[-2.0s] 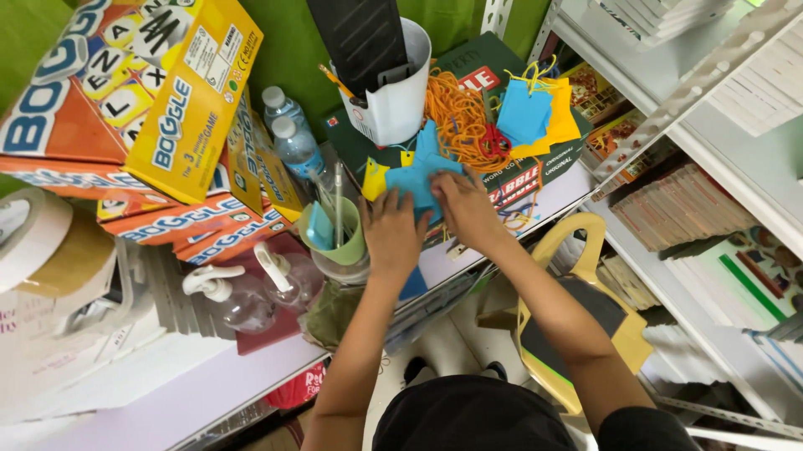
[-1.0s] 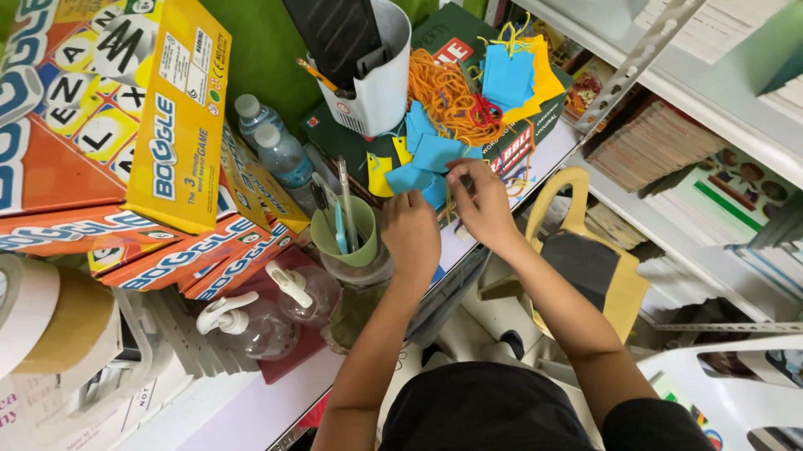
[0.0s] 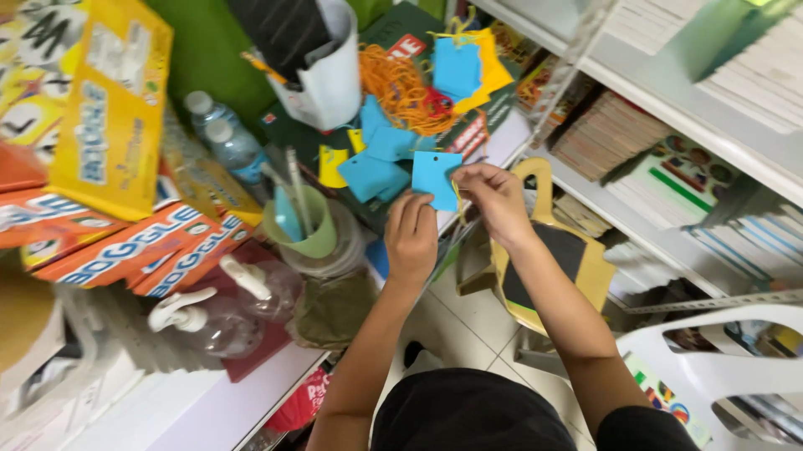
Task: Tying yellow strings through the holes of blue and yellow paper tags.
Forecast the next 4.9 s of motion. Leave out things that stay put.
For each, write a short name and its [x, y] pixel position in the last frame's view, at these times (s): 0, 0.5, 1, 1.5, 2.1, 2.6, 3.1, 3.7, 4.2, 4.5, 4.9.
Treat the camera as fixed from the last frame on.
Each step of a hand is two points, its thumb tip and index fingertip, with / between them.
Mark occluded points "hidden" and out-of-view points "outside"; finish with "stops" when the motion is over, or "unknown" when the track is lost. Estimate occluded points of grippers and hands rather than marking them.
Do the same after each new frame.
blue paper tag: [435, 179] [575, 232] [717, 330] outside [796, 395] [740, 375] [683, 343] [686, 358] [724, 375] [731, 377] [755, 406]
yellow string: [458, 198] [558, 249] [685, 315] outside outside [749, 360] [740, 353] [727, 343] [766, 364] [790, 387] [799, 400]
left hand: [428, 207]/[430, 208] [541, 227]/[543, 218] [715, 328]/[707, 318] outside [788, 401]/[793, 376] [727, 379]/[740, 360] [650, 323]/[661, 311] [657, 325]/[667, 316] [690, 354]/[704, 335] [681, 350]/[687, 336] [722, 377]/[728, 364]
right hand: [465, 177]/[457, 176] [602, 235]/[597, 230] [795, 349]/[798, 344] outside outside [756, 373]/[768, 367] [720, 347]/[725, 337] [729, 357]/[746, 351] [765, 389]/[786, 377] [779, 421]/outside [784, 442]/outside

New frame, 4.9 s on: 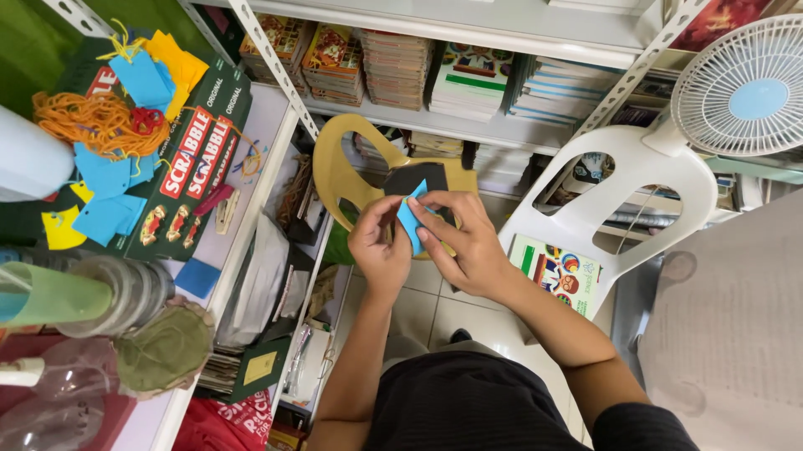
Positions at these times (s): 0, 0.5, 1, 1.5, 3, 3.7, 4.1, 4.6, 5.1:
blue paper tag: [412, 219] [419, 232] [395, 225] [353, 215] [340, 204] [380, 223] [401, 247] [409, 255] [357, 243]
yellow string: [408, 198] [411, 204] [394, 201] [338, 190] [335, 205] [378, 206] [396, 220] [410, 232] [372, 221]
left hand: [404, 211]/[399, 199] [404, 211]/[400, 201] [379, 207]/[371, 198] [320, 191]/[318, 187] [312, 185]/[315, 178] [350, 198]/[346, 189] [382, 211]/[372, 204] [395, 226]/[373, 208] [378, 229]/[360, 219]
right hand: [422, 234]/[411, 206] [425, 216]/[420, 194] [401, 210]/[396, 183] [366, 202]/[360, 187] [365, 208]/[351, 201] [396, 202]/[389, 195] [416, 221]/[411, 210] [416, 234]/[407, 226] [383, 227]/[380, 210]

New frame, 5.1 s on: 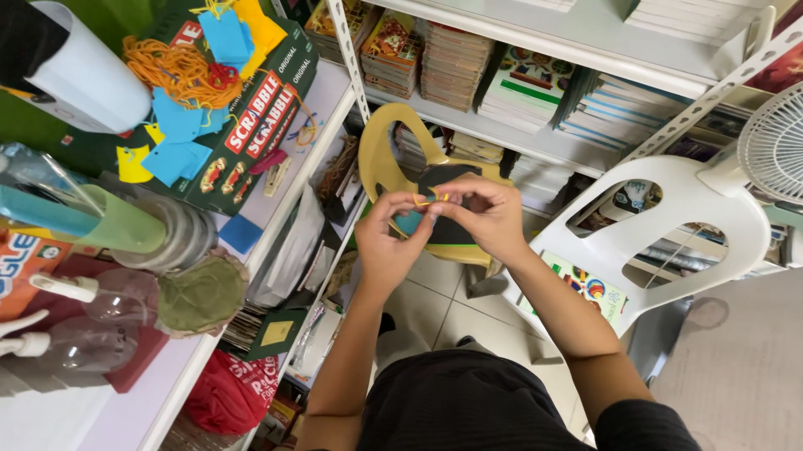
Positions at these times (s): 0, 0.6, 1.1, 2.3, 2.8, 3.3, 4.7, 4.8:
blue paper tag: [410, 220] [364, 181] [363, 158] [391, 190] [413, 177] [421, 192] [403, 208] [406, 213]
yellow string: [429, 202] [374, 186] [370, 171] [383, 165] [404, 160] [421, 180] [391, 167] [390, 171]
left hand: [434, 211]/[419, 198] [378, 197]/[367, 193] [369, 191]/[368, 183] [373, 170]/[370, 162] [399, 167]/[391, 154] [415, 182]/[418, 185] [393, 181]/[387, 170] [388, 183]/[383, 170]
right hand: [438, 210]/[439, 192] [396, 195]/[390, 186] [389, 184]/[392, 166] [396, 166]/[403, 149] [419, 162]/[432, 154] [429, 185]/[436, 173] [407, 182]/[409, 160] [399, 184]/[404, 156]

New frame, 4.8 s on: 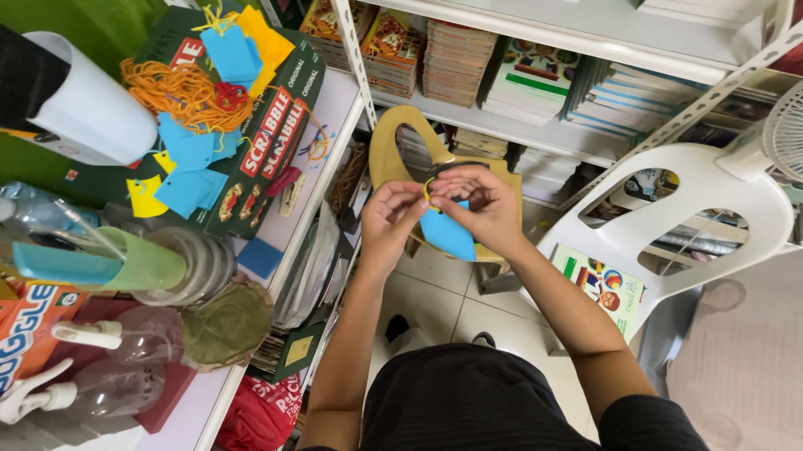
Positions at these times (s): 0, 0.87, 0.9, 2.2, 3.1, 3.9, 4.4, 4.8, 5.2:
blue paper tag: [448, 233] [423, 238] [420, 238] [433, 205] [464, 237] [423, 242] [384, 188] [355, 167] [322, 147]
yellow string: [428, 190] [415, 190] [414, 187] [430, 186] [463, 203] [417, 212] [405, 196] [384, 178] [325, 168]
left hand: [425, 202]/[418, 189] [414, 199]/[400, 180] [416, 199]/[401, 181] [435, 195]/[422, 204] [453, 210]/[456, 198] [408, 211]/[409, 201] [378, 199]/[390, 186] [367, 189]/[371, 182] [343, 167]/[352, 166]
right hand: [441, 204]/[444, 176] [425, 205]/[419, 197] [425, 204]/[420, 196] [450, 199]/[442, 191] [471, 197]/[459, 198] [424, 209]/[427, 205] [420, 189]/[427, 188] [394, 166]/[401, 170] [349, 169]/[359, 168]

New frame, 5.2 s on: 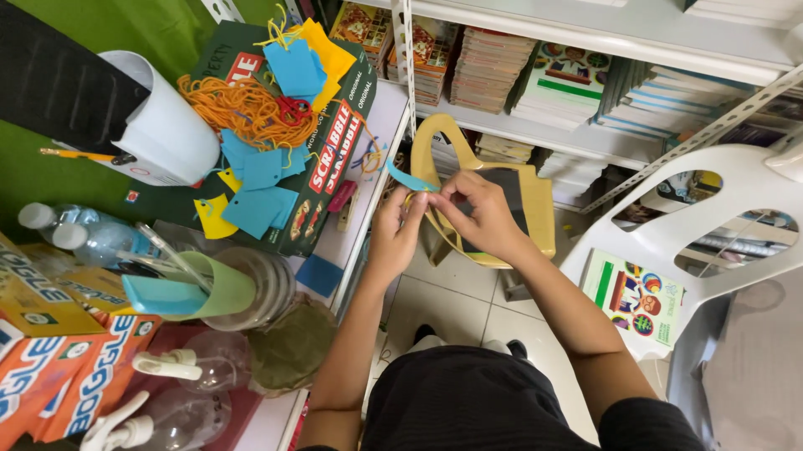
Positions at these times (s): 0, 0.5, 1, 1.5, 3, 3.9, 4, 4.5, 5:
blue paper tag: [409, 179] [392, 170] [403, 185] [379, 127] [306, 49] stops
yellow string: [409, 200] [391, 189] [375, 178] [354, 134] [284, 17] stops
yellow string: hidden hidden hidden hidden [251, 84] [257, 45] [257, 40] [163, 17] [214, 52]
left hand: [424, 198]/[430, 194] [391, 185]/[399, 182] [366, 167]/[371, 178] [342, 110]/[351, 123] [257, 169]/[254, 173] [239, 101]/[234, 100] [219, 82]/[213, 81] [151, 50]/[153, 51] [162, 91]/[174, 85]
right hand: [434, 201]/[445, 199] [398, 209]/[398, 197] [379, 166]/[371, 148] [368, 82]/[361, 78] [276, 102]/[267, 96] [294, 66]/[289, 61] [294, 66]/[286, 59] [279, 108]/[272, 104] [270, 82]/[262, 72]

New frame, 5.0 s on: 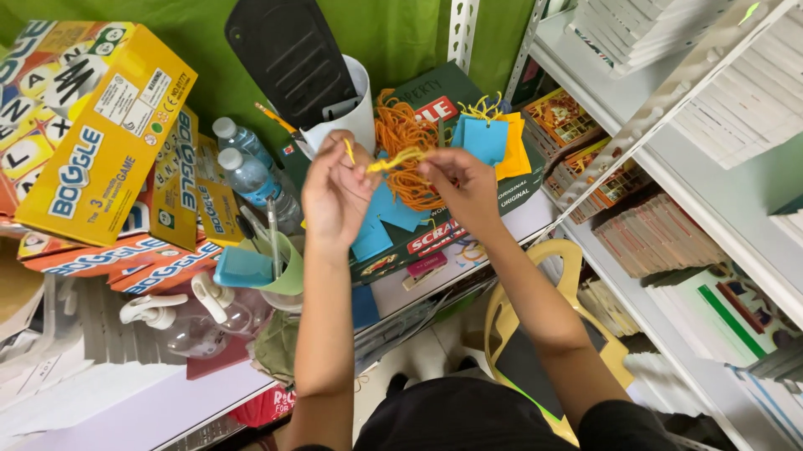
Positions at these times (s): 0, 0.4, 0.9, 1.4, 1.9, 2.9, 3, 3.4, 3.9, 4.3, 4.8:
yellow string: [386, 162] [372, 207] [407, 270] [395, 307] [391, 287] [393, 311] stops
yellow string: hidden hidden hidden hidden hidden [409, 181] [412, 181] [417, 179] [381, 166] [368, 167] [376, 160]
left hand: [336, 145]/[348, 146] [355, 190]/[360, 184] [366, 245]/[372, 246] [414, 307]/[419, 297] [378, 287]/[375, 280] [381, 262]/[371, 267] [381, 255]/[375, 256] [412, 202]/[399, 200] [370, 177]/[372, 173] [368, 179]/[370, 175] [374, 174]/[376, 169]
right hand: [425, 170]/[426, 159] [430, 191]/[421, 173] [432, 277]/[432, 262] [424, 317]/[422, 304] [429, 287]/[425, 278] [430, 181]/[427, 176] [427, 180]/[427, 175] [442, 178]/[440, 170] [429, 171]/[433, 167] [419, 163]/[419, 155] [415, 144]/[414, 136]

